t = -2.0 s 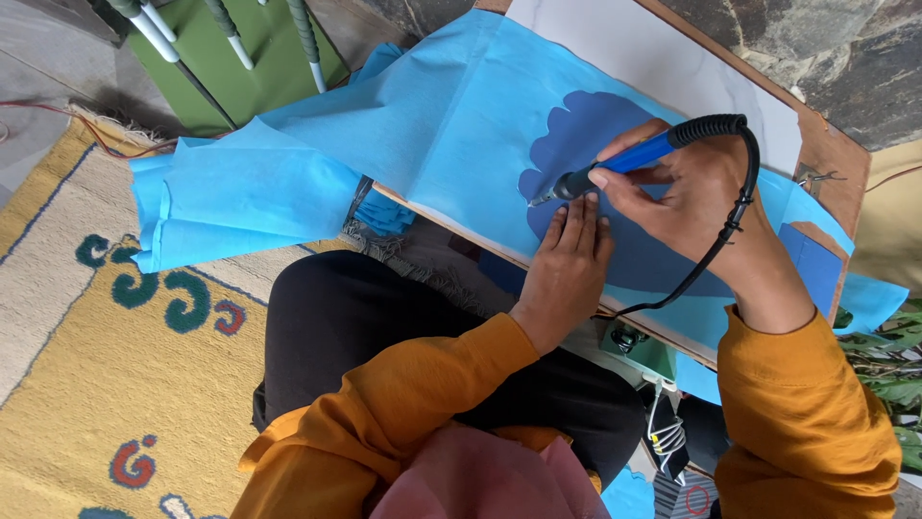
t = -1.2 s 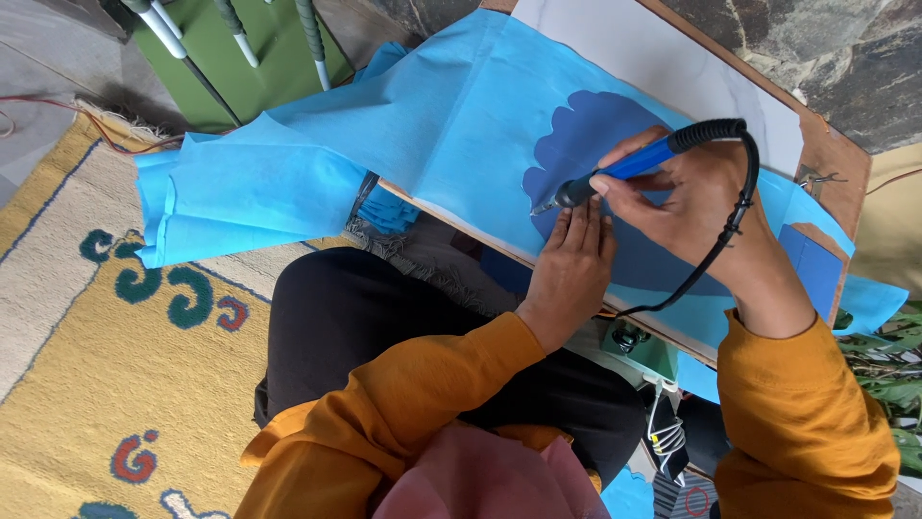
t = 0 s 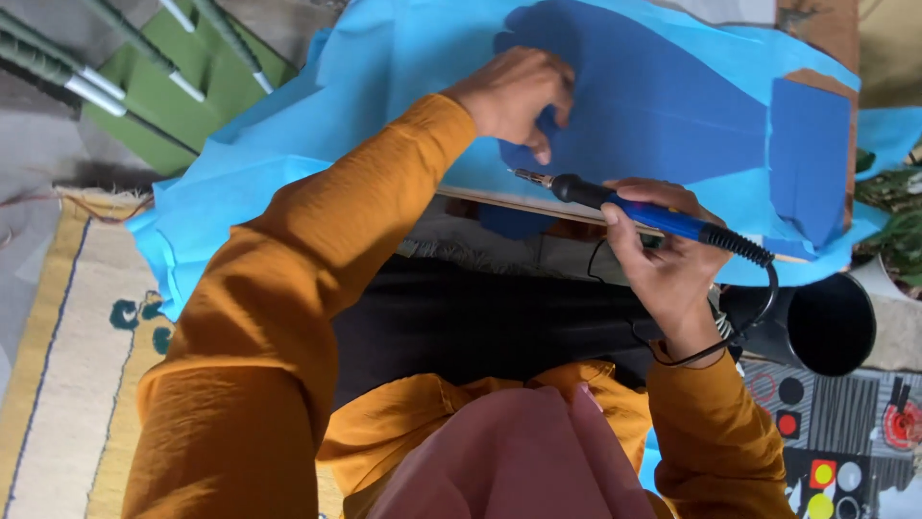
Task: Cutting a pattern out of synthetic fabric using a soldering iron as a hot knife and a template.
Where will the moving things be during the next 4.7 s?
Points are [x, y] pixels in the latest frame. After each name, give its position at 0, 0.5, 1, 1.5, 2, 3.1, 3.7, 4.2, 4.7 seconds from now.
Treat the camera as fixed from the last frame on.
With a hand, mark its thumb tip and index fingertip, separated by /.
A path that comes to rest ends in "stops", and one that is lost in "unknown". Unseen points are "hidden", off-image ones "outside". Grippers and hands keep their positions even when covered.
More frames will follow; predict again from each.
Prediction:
blue and black soldering iron: [628, 209] [607, 197] [618, 197] [627, 193] [639, 192] [677, 193] [696, 195] [705, 192] [714, 193]
left hand: [545, 164]/[558, 130] [545, 165]/[555, 126] [544, 162]/[557, 126] [539, 164]/[555, 126] [537, 166]/[556, 126] [540, 181]/[564, 124] [553, 186]/[560, 130] [548, 186]/[560, 134] [557, 188]/[559, 134]
right hand: [610, 205]/[621, 194] [587, 196]/[601, 183] [603, 198]/[616, 184] [609, 190]/[621, 179] [619, 191]/[627, 180] [660, 195]/[665, 181] [679, 195]/[687, 182] [684, 193]/[691, 181] [695, 194]/[702, 181]

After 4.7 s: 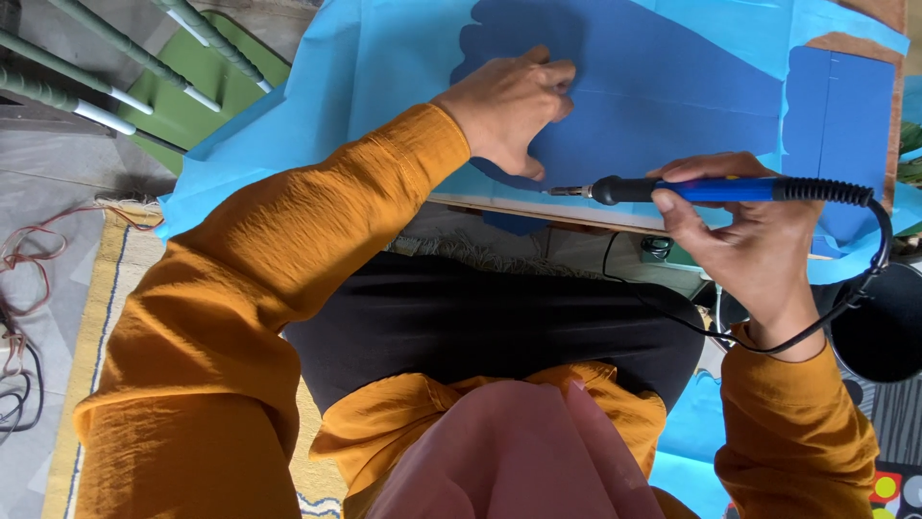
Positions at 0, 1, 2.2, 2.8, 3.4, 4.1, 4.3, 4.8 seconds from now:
blue and black soldering iron: [681, 190] [736, 190] [774, 181] [797, 176] [829, 172] [865, 164] [873, 164] [893, 160]
left hand: [537, 185]/[538, 127] [544, 190]/[560, 120] [583, 184]/[582, 112] [603, 184]/[600, 137] [599, 188]/[659, 131] [594, 162]/[674, 151] [595, 170]/[676, 153] [588, 172]/[662, 158]
right hand: [658, 193]/[669, 178] [718, 189]/[730, 174] [761, 179]/[771, 162] [781, 174]/[791, 157] [817, 171]/[827, 157] [852, 161]/[861, 147] [863, 159]/[868, 147] [886, 156]/[895, 145]

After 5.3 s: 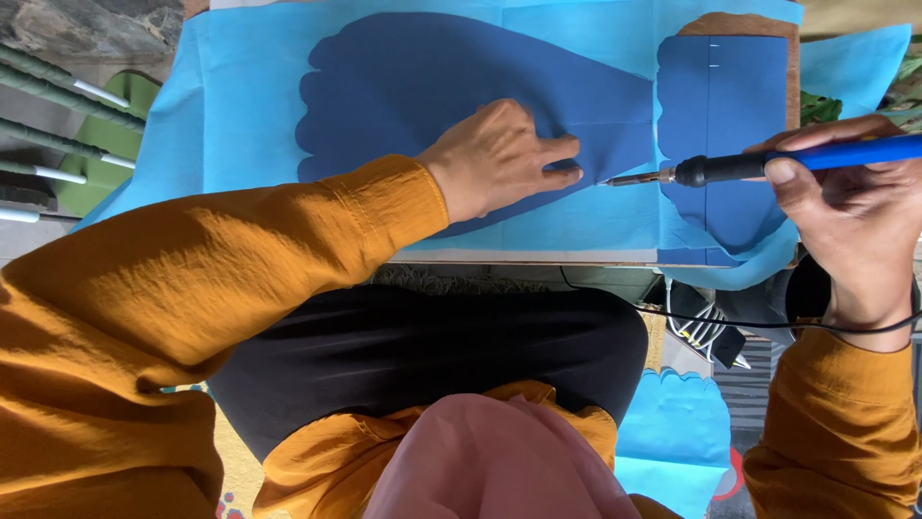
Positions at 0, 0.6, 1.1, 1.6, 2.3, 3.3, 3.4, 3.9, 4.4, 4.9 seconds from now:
blue and black soldering iron: [771, 163] [801, 154] [822, 149] [838, 151] [805, 153] [806, 154] [801, 156] [820, 151] [809, 154] [833, 145]
left hand: [492, 161]/[576, 173] [488, 165]/[592, 160] [512, 134]/[600, 159] [507, 138]/[600, 160] [506, 132]/[595, 169] [518, 138]/[603, 156] [503, 131]/[588, 164] [522, 140]/[608, 150] [502, 130]/[594, 169] [525, 142]/[606, 147]
right hand: [764, 163]/[782, 141] [791, 154]/[815, 134] [814, 147]/[836, 128] [840, 143]/[864, 130] [797, 149]/[802, 133] [795, 149]/[805, 135] [788, 154]/[798, 133] [814, 149]/[831, 132] [798, 147]/[804, 134] [824, 143]/[849, 123]

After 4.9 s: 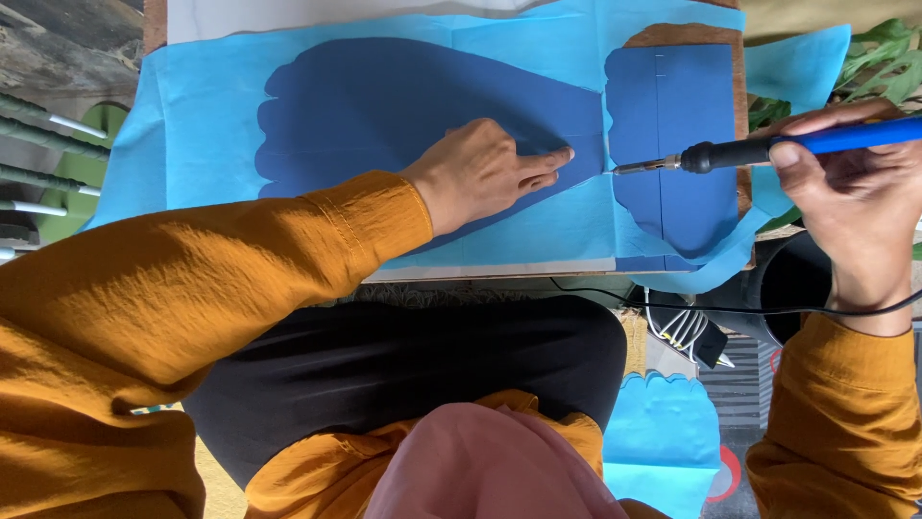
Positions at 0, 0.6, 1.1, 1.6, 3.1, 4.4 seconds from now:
blue and black soldering iron: [778, 147] [910, 161] [677, 60] [660, 37] [557, 42] [557, 42]
dark blue scalloped petal template: [419, 138] [419, 138] [419, 138] [419, 138] [383, 151] [406, 138]
large light blue fabric sheet: [196, 151] [196, 151] [196, 151] [196, 151] [204, 172] [197, 176]
left hand: [487, 156]/[566, 158] [439, 197]/[557, 176] [435, 202]/[539, 174] [460, 163]/[552, 176] [454, 213]/[455, 155] [278, 186]/[238, 136]
right hand: [768, 146]/[791, 125] [862, 146]/[889, 147] [677, 60]/[665, 59] [669, 44]/[652, 39] [500, 175]/[521, 74] [535, 61]/[538, 51]

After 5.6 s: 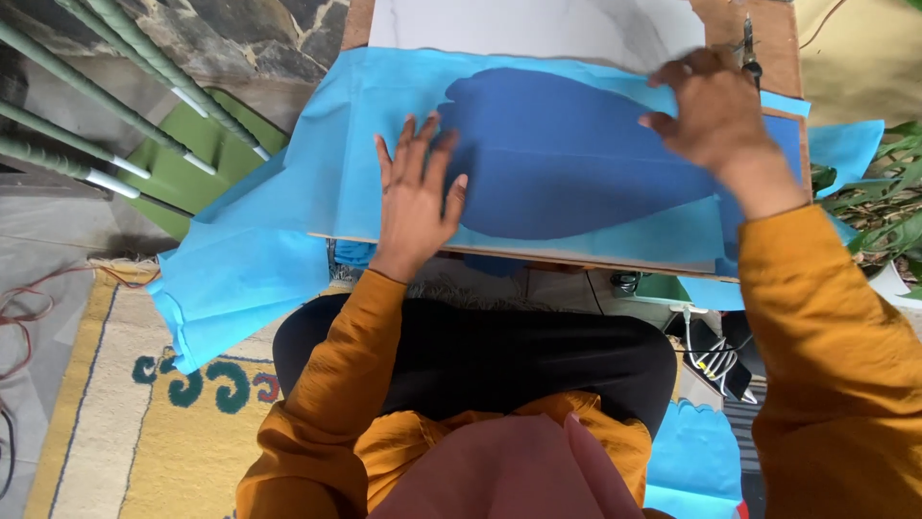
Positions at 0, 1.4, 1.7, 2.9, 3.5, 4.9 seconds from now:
blue and black soldering iron: [752, 75] [752, 75] [752, 75] [752, 75] hidden [683, 236]
left hand: [463, 174]/[459, 137] [606, 258]/[615, 242] [594, 269]/[607, 253] [557, 253]/[565, 238] [495, 182]/[508, 161] [479, 201]/[495, 174]
right hand: [644, 120]/[651, 85] [517, 178]/[486, 150] [516, 175]/[486, 149] [516, 175]/[486, 149] [681, 101]/[659, 78] [679, 241]/[693, 225]

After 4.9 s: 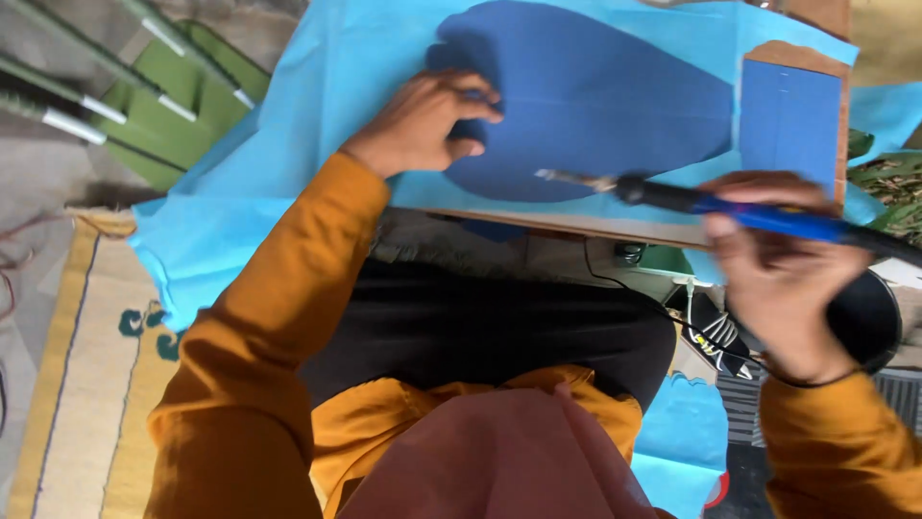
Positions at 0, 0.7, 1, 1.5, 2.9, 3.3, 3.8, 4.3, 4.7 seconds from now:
blue and black soldering iron: [716, 208] [593, 205] [606, 207] [637, 207] [720, 190] [738, 185] [759, 184] outside [857, 54]
left hand: [480, 151]/[501, 120] [492, 155]/[510, 115] [508, 180]/[503, 119] [503, 184]/[507, 117] [495, 184]/[532, 128] [495, 184]/[532, 129] [495, 185]/[530, 131] [495, 181]/[535, 130] [491, 177]/[527, 130]
right hand: [709, 213]/[728, 195] [592, 208]/[610, 194] [602, 210]/[618, 197] [629, 209]/[643, 196] [710, 194]/[722, 174] [726, 188]/[737, 167] [747, 184]/[758, 168] outside [871, 39]/[848, 57]

